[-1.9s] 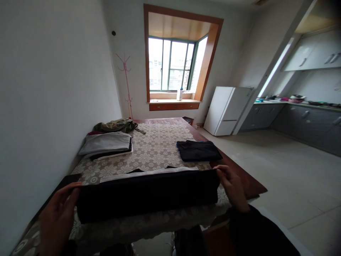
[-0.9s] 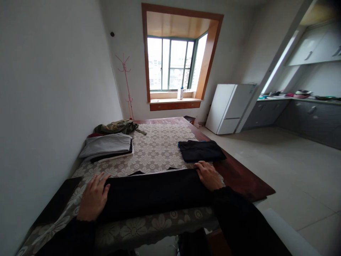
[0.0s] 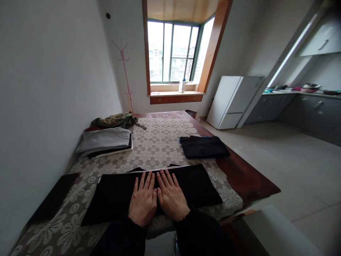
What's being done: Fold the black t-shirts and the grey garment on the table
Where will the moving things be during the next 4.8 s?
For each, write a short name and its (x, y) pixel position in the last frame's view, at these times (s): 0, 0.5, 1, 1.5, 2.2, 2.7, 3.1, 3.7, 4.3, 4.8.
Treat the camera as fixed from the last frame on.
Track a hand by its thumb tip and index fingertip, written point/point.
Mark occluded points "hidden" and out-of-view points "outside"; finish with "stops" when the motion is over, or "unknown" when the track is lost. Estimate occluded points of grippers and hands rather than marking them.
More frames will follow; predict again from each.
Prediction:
black t-shirt with white trim: (155, 192) (154, 192) (155, 193) (155, 192) (155, 192) (154, 193) (154, 193) (149, 175) stops
left hand: (153, 191)/(156, 175) (154, 193)/(157, 176) (137, 193)/(140, 178) (115, 199)/(111, 183) (108, 177)/(103, 175) (107, 181)/(105, 177) (111, 182)/(107, 178) (105, 168)/(103, 164) (147, 164)/(148, 157) (150, 170)/(150, 158)

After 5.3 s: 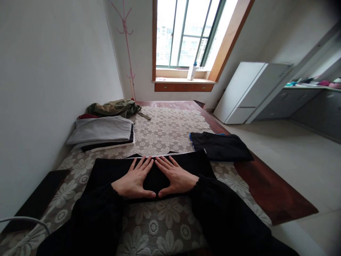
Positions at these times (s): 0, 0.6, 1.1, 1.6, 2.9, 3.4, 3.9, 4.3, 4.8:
left hand: (156, 197)/(155, 160) (156, 186)/(155, 161) unknown

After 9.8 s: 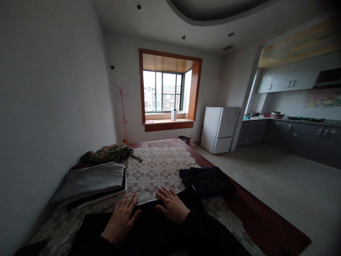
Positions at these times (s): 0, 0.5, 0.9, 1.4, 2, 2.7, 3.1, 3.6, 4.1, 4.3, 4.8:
left hand: (140, 212)/(140, 200) (138, 208)/(143, 206) (138, 208)/(141, 208) (136, 207)/(137, 209) (133, 208)/(133, 212) (130, 210)/(129, 210) (126, 210)/(126, 212) (123, 209)/(123, 211) (121, 203)/(118, 213) (121, 201)/(119, 213) (118, 200)/(115, 211)
right hand: (156, 208)/(155, 194) (160, 204)/(157, 200) (159, 203)/(158, 201) (160, 203)/(162, 200) (161, 201)/(163, 201) (167, 199)/(166, 199) (168, 197)/(167, 197) (170, 197)/(170, 196) (172, 190)/(174, 196) (171, 189)/(175, 195) (171, 188)/(175, 193)

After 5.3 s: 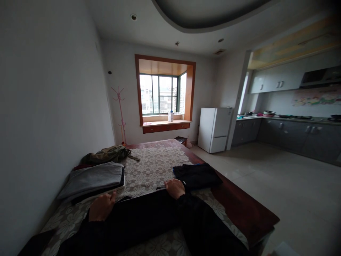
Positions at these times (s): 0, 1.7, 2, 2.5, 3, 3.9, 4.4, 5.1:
black t-shirt with white trim: (141, 216) (140, 216) (141, 217) (139, 218) (140, 217) (139, 216) (137, 219) (135, 221)
left hand: (116, 192)/(114, 205) (113, 195)/(110, 205) (114, 195)/(111, 205) (115, 198)/(112, 206) (116, 216)/(118, 203) (92, 240)/(103, 224) (85, 235)/(82, 224) unknown

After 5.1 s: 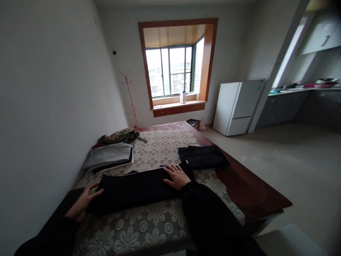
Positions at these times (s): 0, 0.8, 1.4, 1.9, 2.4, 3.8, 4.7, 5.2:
black t-shirt with white trim: (140, 189) (140, 187) (142, 186) (159, 183) (161, 187) (155, 181) (148, 171) (148, 170)
right hand: (164, 181)/(163, 169) (169, 169)/(166, 166) (175, 159)/(163, 164) (171, 172)/(170, 160) (176, 179)/(175, 162) unknown

